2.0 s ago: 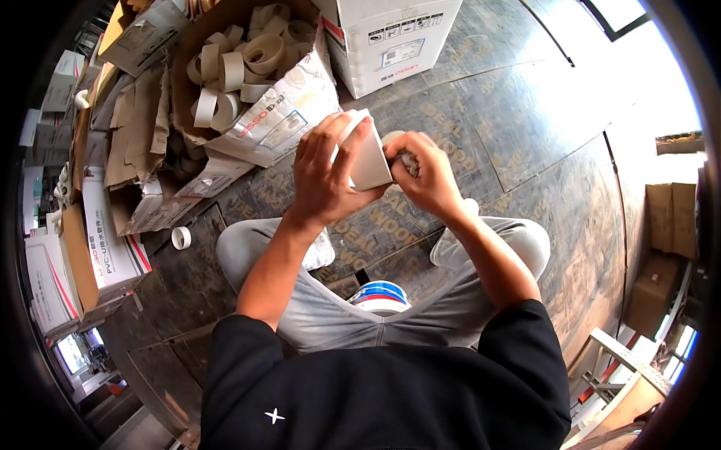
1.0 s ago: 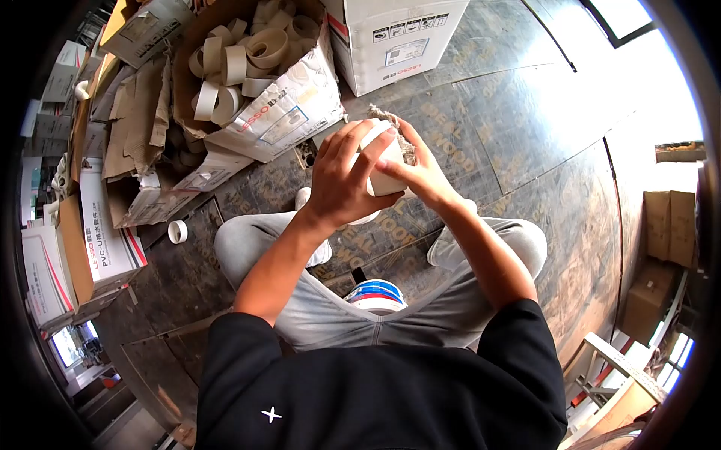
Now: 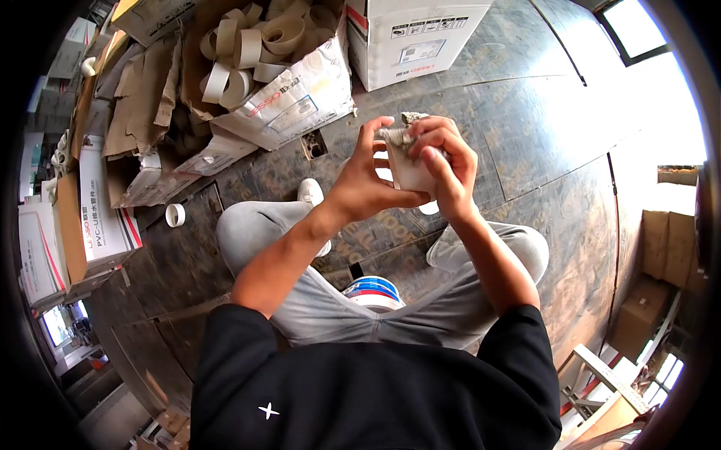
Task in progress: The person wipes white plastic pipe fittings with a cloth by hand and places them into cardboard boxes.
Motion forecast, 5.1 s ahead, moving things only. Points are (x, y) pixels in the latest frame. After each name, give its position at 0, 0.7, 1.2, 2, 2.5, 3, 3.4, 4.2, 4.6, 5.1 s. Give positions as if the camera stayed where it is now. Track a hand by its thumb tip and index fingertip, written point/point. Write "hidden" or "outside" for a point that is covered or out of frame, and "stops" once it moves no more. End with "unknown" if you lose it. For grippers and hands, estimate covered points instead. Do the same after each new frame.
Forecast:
grey wiping cloth: (402, 133) (410, 128) (414, 118) (422, 118) (416, 126) (420, 124) (430, 118) (428, 131) (433, 127) (426, 132)
left hand: (420, 201)/(391, 122) (405, 203)/(411, 145) (433, 208)/(393, 122) (415, 215)/(401, 127) (426, 222)/(398, 124) (419, 218)/(401, 136) (422, 210)/(383, 118) (425, 210)/(394, 122) (417, 192)/(384, 111) (421, 197)/(387, 117)
right hand: (420, 154)/(417, 150) (420, 173)/(394, 121) (421, 131)/(413, 113) (433, 117)/(413, 116) (433, 134)/(419, 127) (425, 148)/(413, 115) (417, 157)/(417, 104) (411, 181)/(415, 111) (411, 167)/(425, 103) (434, 160)/(421, 121)

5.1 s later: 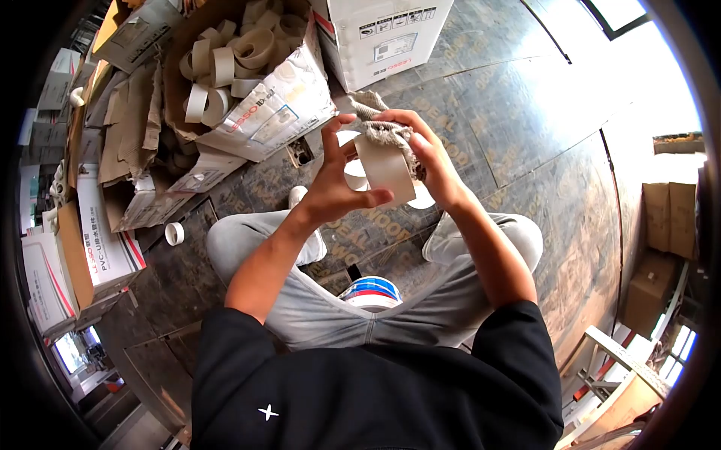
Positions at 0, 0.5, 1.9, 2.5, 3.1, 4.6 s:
tied bunch of white plastic pipe fittings: (382, 170) (360, 153) (398, 138) (370, 131) (330, 142) (355, 138)
grey wiping cloth: (385, 128) (399, 126) (439, 167) (445, 158) (418, 124) (368, 112)
left hand: (389, 194)/(351, 118) (367, 167)/(329, 109) (387, 180)/(345, 116) (328, 120)/(284, 78) (258, 109)/(293, 87) (316, 102)/(358, 92)
right hand: (395, 154)/(382, 118) (414, 98)/(403, 106) (413, 134)/(414, 117) (433, 118)/(421, 116) (399, 123)/(415, 99) (344, 155)/(332, 120)

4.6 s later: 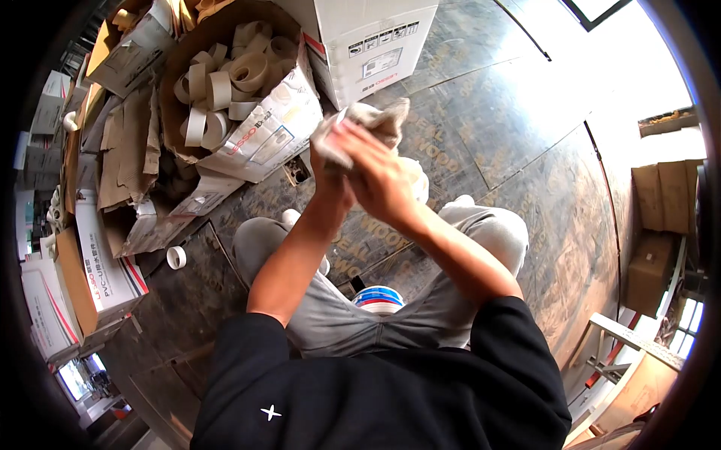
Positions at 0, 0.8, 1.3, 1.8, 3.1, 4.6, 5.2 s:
tied bunch of white plastic pipe fittings: (355, 154) (372, 166) (354, 164) (366, 150) (347, 174) (361, 154) (346, 166)
grey wiping cloth: (367, 130) (384, 112) (358, 110) (410, 108) (352, 145) (394, 116) (379, 135)
left hand: (316, 123)/(354, 111) (385, 144)/(362, 109) (333, 113)/(365, 120) (391, 181)/(372, 107) (381, 175)/(377, 150) (374, 159)/(358, 141) (359, 165)/(345, 147)
right hand: (348, 171)/(336, 139) (399, 104)/(369, 115) (346, 162)/(354, 99) (382, 109)/(384, 100) (370, 157)/(352, 129) (385, 117)/(375, 123) (351, 147)/(347, 146)

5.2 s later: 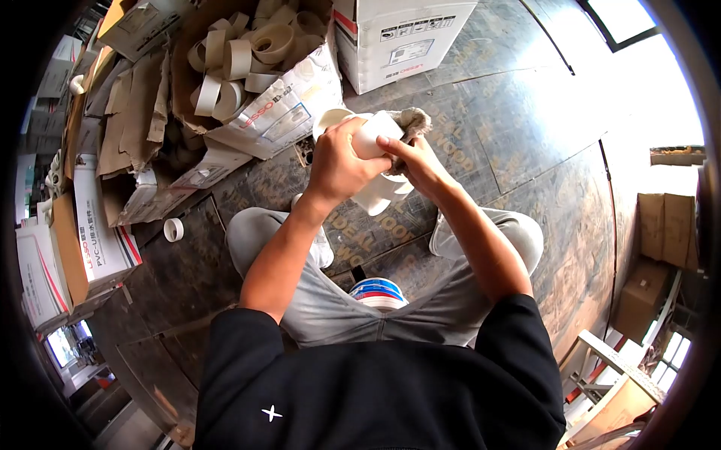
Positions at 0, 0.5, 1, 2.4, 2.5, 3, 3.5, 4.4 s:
tied bunch of white plastic pipe fittings: (374, 154) (383, 145) (386, 136) (353, 153) (369, 151) (381, 151) (384, 158) (380, 158)
grey wiping cloth: (411, 126) (417, 142) (431, 111) (362, 150) (386, 125) (435, 133) (388, 134) (412, 122)
left hand: (390, 156)/(376, 134) (394, 159)/(377, 123) (401, 155)/(393, 127) (394, 162)/(395, 134) (396, 162)/(390, 134) (409, 174)/(394, 124) (400, 161)/(388, 125) (391, 162)/(376, 134)
right hand: (382, 135)/(375, 133) (420, 108)/(391, 116) (436, 102)/(418, 105) (374, 167)/(371, 129) (379, 136)/(386, 108) (416, 109)/(392, 115) (383, 161)/(382, 138) (379, 136)/(382, 122)

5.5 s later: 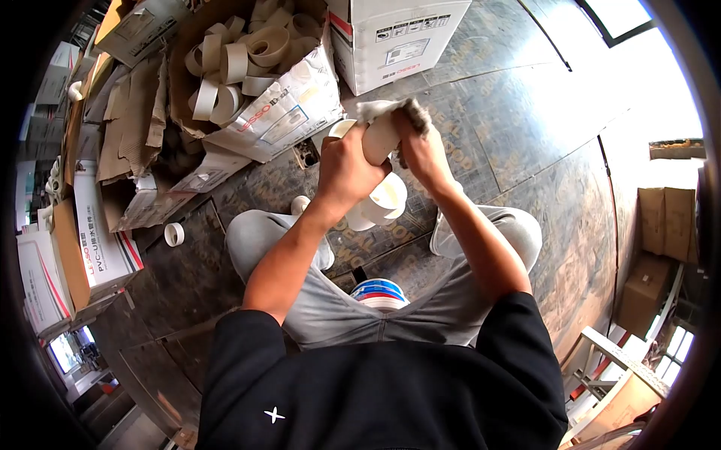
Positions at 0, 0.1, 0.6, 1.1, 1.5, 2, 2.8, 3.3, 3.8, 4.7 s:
tied bunch of white plastic pipe fittings: (376, 163) (374, 163) (370, 162) (375, 144) (363, 156) (365, 160) (379, 153) (373, 147) (379, 157) (377, 147)
grey wiping cloth: (400, 116) (400, 116) (404, 130) (426, 135) (381, 126) (381, 132) (431, 138) (390, 128) (411, 117) (359, 155)
left hand: (386, 155)/(376, 130) (387, 155)/(372, 125) (387, 154)/(343, 106) (394, 150)/(375, 119) (390, 144)/(371, 119) (392, 154)/(383, 133) (397, 166)/(377, 109) (394, 163)/(386, 139) (392, 163)/(381, 138) (396, 158)/(384, 125)
right hand: (387, 125)/(389, 119) (378, 138)/(382, 122) (376, 130)/(373, 137) (418, 101)/(382, 112) (373, 159)/(371, 133) (375, 159)/(375, 121) (414, 114)/(382, 120) (371, 167)/(371, 139) (385, 133)/(379, 135) (370, 183)/(364, 144)

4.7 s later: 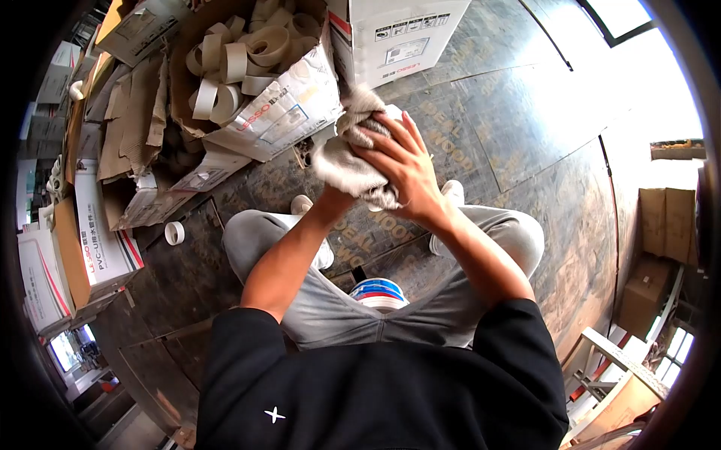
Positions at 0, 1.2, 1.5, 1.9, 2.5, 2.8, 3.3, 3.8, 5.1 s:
tied bunch of white plastic pipe fittings: (375, 146) (424, 133) (411, 136) (399, 118) (365, 124) (362, 125) (367, 132) (372, 133) (368, 154)
grey wiping cloth: (356, 154) (401, 85) (416, 84) (451, 93) (477, 107) (448, 111) (373, 119) (364, 110) (392, 105)
left hand: (393, 157)/(382, 124) (387, 162)/(364, 93) (380, 155)/(350, 93) (377, 123)/(334, 79) (324, 98)/(327, 72) (304, 92)/(329, 72) (307, 101)/(348, 86) (315, 103)/(351, 92) (341, 112)/(364, 111)
right hand: (368, 182)/(361, 142) (483, 101)/(432, 81) (488, 97)/(437, 78) (476, 96)/(437, 84) (458, 97)/(459, 95) (465, 90)/(453, 86) (355, 174)/(355, 135) (348, 172)/(348, 126) (389, 120)/(382, 108)

